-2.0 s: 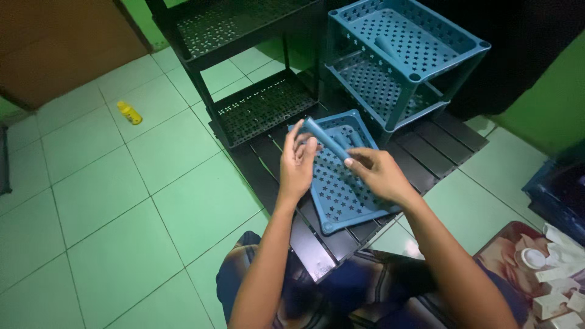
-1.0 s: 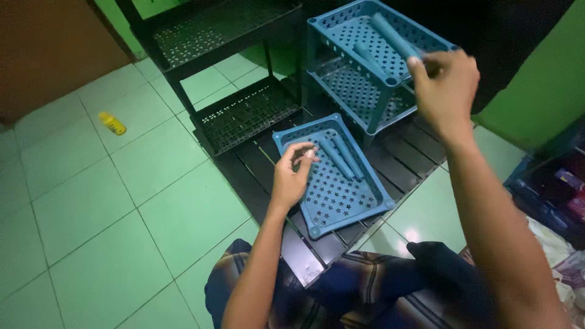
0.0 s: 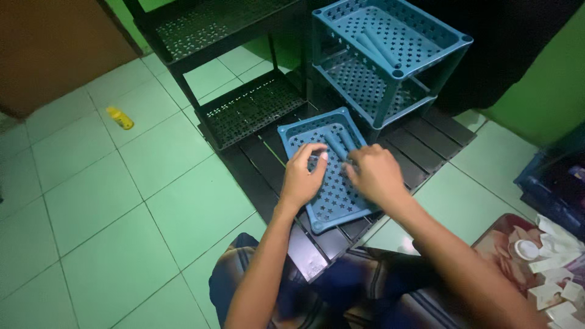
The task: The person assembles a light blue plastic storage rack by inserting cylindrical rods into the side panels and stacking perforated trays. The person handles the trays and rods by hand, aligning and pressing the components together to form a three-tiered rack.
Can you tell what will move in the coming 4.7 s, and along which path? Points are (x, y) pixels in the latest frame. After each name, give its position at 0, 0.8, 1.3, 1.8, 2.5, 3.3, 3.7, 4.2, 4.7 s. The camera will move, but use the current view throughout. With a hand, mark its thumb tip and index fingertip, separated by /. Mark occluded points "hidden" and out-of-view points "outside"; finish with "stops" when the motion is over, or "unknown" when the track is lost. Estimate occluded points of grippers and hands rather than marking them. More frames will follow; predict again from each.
light blue plastic rod: (337, 149) (340, 149) (332, 151) (337, 154) (413, 23) (395, 41) stops
light blue plastic rod: (348, 143) (348, 143) (348, 143) (348, 143) (348, 143) (348, 143) (339, 162) (346, 158) (402, 137)
left hand: (324, 155)/(323, 147) (322, 150)/(317, 137) (324, 153)/(314, 134) (324, 153)/(312, 128) (314, 150)/(315, 137) (315, 148)/(317, 143) (320, 151)/(320, 145) (328, 157)/(322, 130) (299, 191)/(325, 179)
right hand: (344, 166)/(352, 161) (341, 164)/(348, 160) (347, 160)/(334, 170) (345, 170)/(353, 156) (426, 50)/(432, 52) (377, 109)/(381, 119) (340, 176)/(348, 169) (348, 169)/(349, 155) (399, 155)/(392, 144)

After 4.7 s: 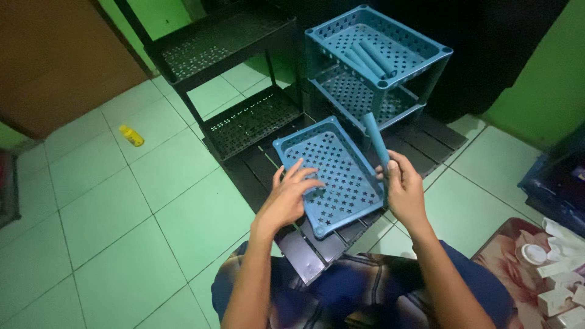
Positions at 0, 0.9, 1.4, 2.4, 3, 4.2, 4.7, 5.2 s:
light blue perforated tray: (331, 177) (336, 182) (334, 182) (335, 186) (324, 149) (350, 234) (342, 218) (337, 216)
light blue plastic rod: (378, 143) (426, 116) (413, 94) (426, 104) (457, 176) (343, 134) (331, 163) (334, 167)
left hand: (296, 200)/(321, 188) (302, 211)/(312, 207) (303, 213)/(312, 210) (298, 213)/(308, 212) (275, 169)/(295, 158) (330, 202)/(330, 195) (314, 193)/(305, 192) (301, 171)/(288, 164)
right hand: (390, 163)/(383, 153) (388, 124)/(402, 130) (382, 111)/(400, 110) (401, 107)/(407, 115) (419, 157)/(411, 157) (338, 149)/(350, 147) (335, 161)/(353, 158) (341, 164)/(348, 165)

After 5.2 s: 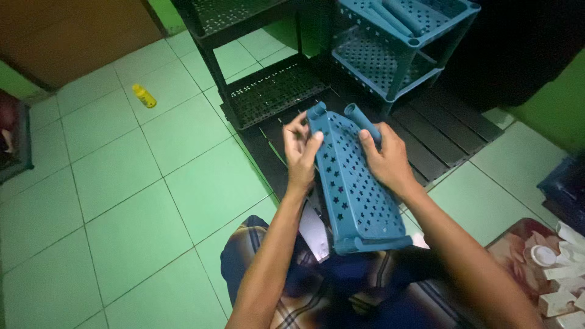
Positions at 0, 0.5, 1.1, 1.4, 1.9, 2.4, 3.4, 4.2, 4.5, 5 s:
light blue perforated tray: (355, 183) (335, 180) (350, 179) (352, 180) (351, 180) (339, 179) (343, 178) (348, 183) (342, 182) (343, 180)
light blue plastic rod: (364, 124) (382, 111) (388, 97) (382, 97) (380, 100) (378, 103) stops
left hand: (319, 136)/(306, 127) (325, 116)/(333, 80) (346, 113)/(349, 75) (348, 115)/(348, 76) (347, 118)/(349, 78) (343, 116)/(351, 81) (343, 117)/(344, 77) stops
right hand: (362, 133)/(369, 135) (387, 121)/(393, 121) (400, 111)/(402, 93) (395, 110)/(395, 95) (392, 114)/(396, 89) (395, 112)/(394, 108) (377, 109)/(381, 91) (383, 114)/(397, 99) (379, 117)/(392, 101) (375, 117)/(387, 101)

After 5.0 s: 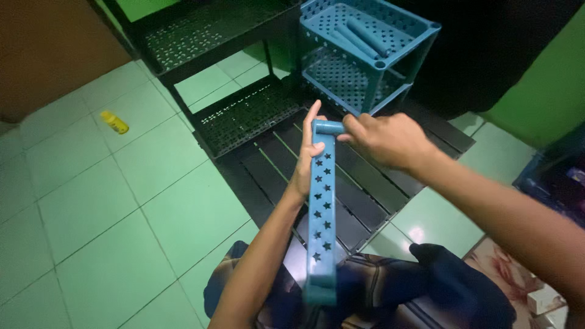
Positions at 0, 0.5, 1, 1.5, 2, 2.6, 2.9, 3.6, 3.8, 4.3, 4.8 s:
light blue perforated tray: (322, 208) (325, 212) (324, 211) (308, 197) (309, 193) (313, 195) (308, 204) (325, 181) (325, 182) (342, 173) (335, 160)
light blue plastic rod: (367, 37) (367, 37) (367, 37) (366, 34) (369, 5) (423, 58) (446, 56) (420, 79) (408, 86) (380, 101) (378, 96)
light blue plastic rod: (347, 129) (345, 130) (342, 129) (321, 106) (323, 102) (333, 106) (339, 119) (376, 179) (380, 181) (404, 181) (405, 167)
left hand: (319, 148)/(316, 106) (320, 148)/(317, 106) (319, 146)/(320, 108) (285, 133)/(280, 102) (291, 131)/(290, 110) (299, 131)/(299, 114) (279, 134)/(286, 106) (302, 210)/(302, 165) (294, 198)/(307, 163) (314, 150)/(333, 147) (340, 107)/(321, 71)
right hand: (346, 142)/(356, 126) (343, 140)/(352, 123) (343, 130)/(348, 125) (381, 42)/(387, 36) (385, 30)/(388, 22) (432, 88)/(435, 77) (449, 89)/(446, 80) (429, 111)/(424, 103) (421, 116)/(416, 108) (403, 120)/(398, 108) (403, 116)/(397, 106)

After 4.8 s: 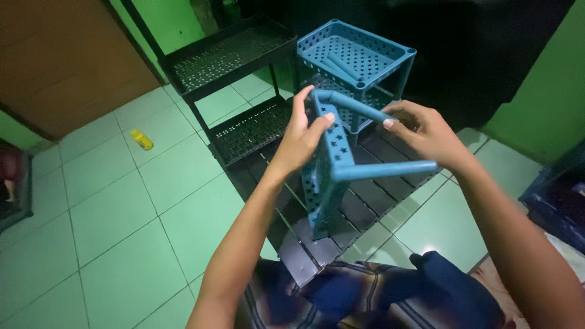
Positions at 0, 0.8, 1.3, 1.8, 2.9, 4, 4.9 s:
light blue perforated tray: (325, 164) (317, 168) stops
light blue plastic rod: (360, 108) (359, 103) (354, 104) (351, 104) (348, 101) (352, 102) (352, 104)
light blue plastic rod: (388, 170) (373, 196) (372, 197) (370, 196) (372, 190) (374, 194) (372, 198)
left hand: (328, 118)/(314, 88) (319, 123)/(322, 90) (316, 119)/(323, 88) (314, 117)/(319, 86) (315, 115)/(318, 83) (316, 116)/(320, 83) (319, 120)/(317, 77)
right hand: (385, 126)/(382, 118) (394, 106)/(386, 107) (375, 116)/(375, 95) (365, 115)/(364, 93) (349, 110)/(347, 92) (351, 113)/(358, 97) (349, 117)/(354, 102)

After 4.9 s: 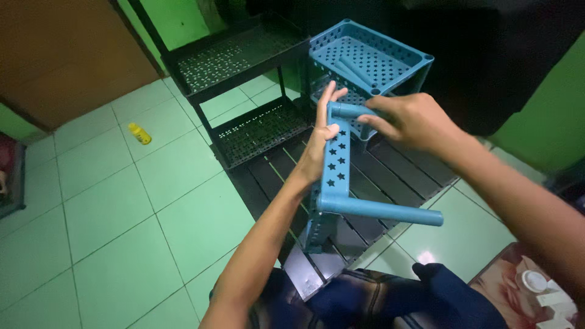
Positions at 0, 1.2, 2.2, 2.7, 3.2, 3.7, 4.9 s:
light blue perforated tray: (329, 179) (309, 177) (297, 182) (306, 186) (315, 194) (312, 183) (318, 180)
light blue plastic rod: (357, 71) (357, 71) (361, 45) (389, 118) (396, 128) (387, 133) (384, 146)
light blue plastic rod: (367, 112) (345, 100) (294, 100) (307, 102) (354, 144) (372, 205) (368, 236)
light blue plastic rod: (385, 211) (355, 187) (338, 180) (341, 185) (368, 255) (362, 253) (358, 244)
left hand: (332, 128)/(331, 82) (295, 123)/(296, 87) (260, 142)/(242, 105) (273, 132)/(273, 111) (298, 168)/(300, 145) (329, 226)/(332, 216) (307, 98)/(312, 102)
right hand: (363, 125)/(368, 109) (425, 52)/(412, 66) (380, 71)/(383, 65) (394, 148)/(390, 144) (403, 154)/(390, 152) (394, 158)/(381, 157) (396, 171)/(386, 165)

